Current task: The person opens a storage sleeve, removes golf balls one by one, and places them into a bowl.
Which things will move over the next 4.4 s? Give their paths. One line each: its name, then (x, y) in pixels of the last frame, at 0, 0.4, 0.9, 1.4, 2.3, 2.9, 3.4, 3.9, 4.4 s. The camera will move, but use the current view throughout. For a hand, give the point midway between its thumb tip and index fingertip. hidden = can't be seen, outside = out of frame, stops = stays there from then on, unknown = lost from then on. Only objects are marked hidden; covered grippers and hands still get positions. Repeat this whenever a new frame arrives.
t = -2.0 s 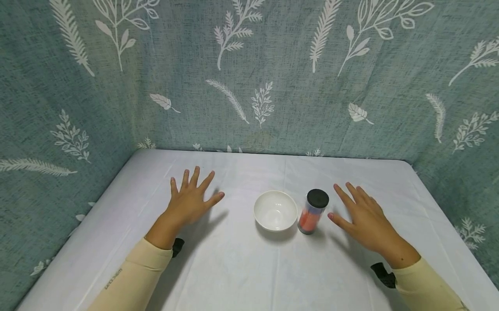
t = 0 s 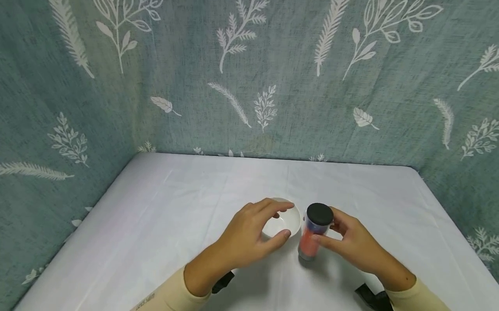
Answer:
clear plastic golf ball tube: (313, 236) (311, 243) (312, 244) (316, 249) (315, 243) stops
round black lid: (320, 214) (311, 221) (304, 226) (298, 231) (294, 234) (292, 228) stops
blue golf ball: (316, 228) (311, 236) (310, 239) (308, 242) (307, 239) (306, 233) stops
orange golf ball: (311, 241) (311, 249) (315, 251) (320, 249) (322, 244) (322, 239) (322, 242) stops
orange golf ball: (307, 251) (311, 259) (319, 262) (328, 270) hidden hidden hidden hidden hidden
left hand: (285, 218) (286, 215) (290, 220) (295, 228) (296, 234) (291, 228) stops
right hand: (304, 223) (299, 231) (296, 236) (294, 242) (293, 238) stops

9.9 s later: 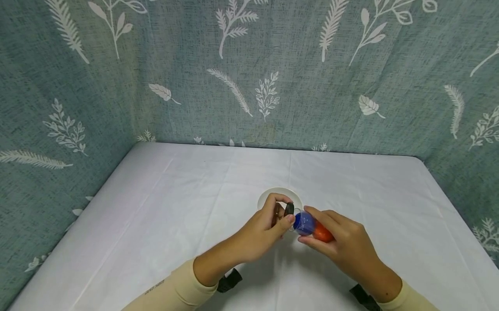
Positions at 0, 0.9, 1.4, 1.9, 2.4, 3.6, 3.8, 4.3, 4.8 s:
clear plastic golf ball tube: (315, 228) (321, 220) (326, 213) (328, 211) (327, 212) (326, 213) stops
round black lid: (289, 210) (286, 218) (288, 226) (291, 239) (292, 249) (285, 262) (288, 264) stops
blue golf ball: (304, 224) (311, 215) (317, 208) (319, 207) (318, 207) (316, 209) stops
orange golf ball: (323, 232) (329, 225) (335, 218) (337, 217) (336, 217) (334, 218) stops
left hand: (287, 209) (280, 217) (288, 225) (290, 241) (291, 252) (282, 267) stops
right hand: (295, 225) (300, 216) (309, 209) (310, 208) (310, 208) (308, 210) stops

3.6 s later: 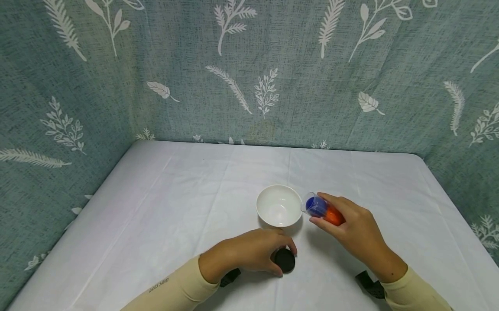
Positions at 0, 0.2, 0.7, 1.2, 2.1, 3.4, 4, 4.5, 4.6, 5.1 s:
clear plastic golf ball tube: (325, 211) (325, 211) (324, 213) (324, 213) (318, 222) (314, 222) (318, 227) stops
blue golf ball: (316, 206) (316, 207) (315, 208) (315, 208) (308, 219) (303, 220) (306, 224) stops
orange golf ball: (334, 216) (334, 216) (333, 218) (332, 218) (327, 226) (323, 226) (326, 230) stops
left hand: (282, 265) (282, 265) (281, 267) (283, 265) (287, 209) (288, 215) (291, 222) stops
right hand: (308, 208) (308, 208) (307, 209) (307, 210) (299, 218) (294, 222) (295, 225) (297, 228) stops

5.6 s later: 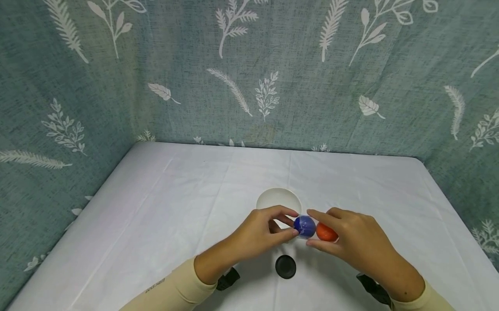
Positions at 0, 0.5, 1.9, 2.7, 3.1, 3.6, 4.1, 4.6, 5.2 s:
blue golf ball: (304, 227) (302, 226) (302, 228) (299, 226) (293, 221) (283, 212) (278, 216) (279, 219) (285, 212)
left hand: (293, 224) (291, 224) (293, 226) (291, 225) (286, 221) (275, 212) (271, 215) stops

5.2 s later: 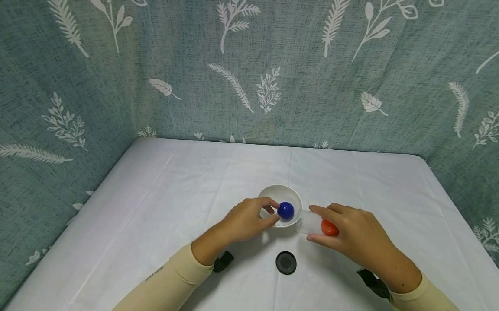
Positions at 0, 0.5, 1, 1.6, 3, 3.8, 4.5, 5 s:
orange golf ball: (330, 228) (330, 228) (328, 229) (327, 231) (309, 230) (305, 227) stops
left hand: (273, 212) (278, 210) (290, 225) stops

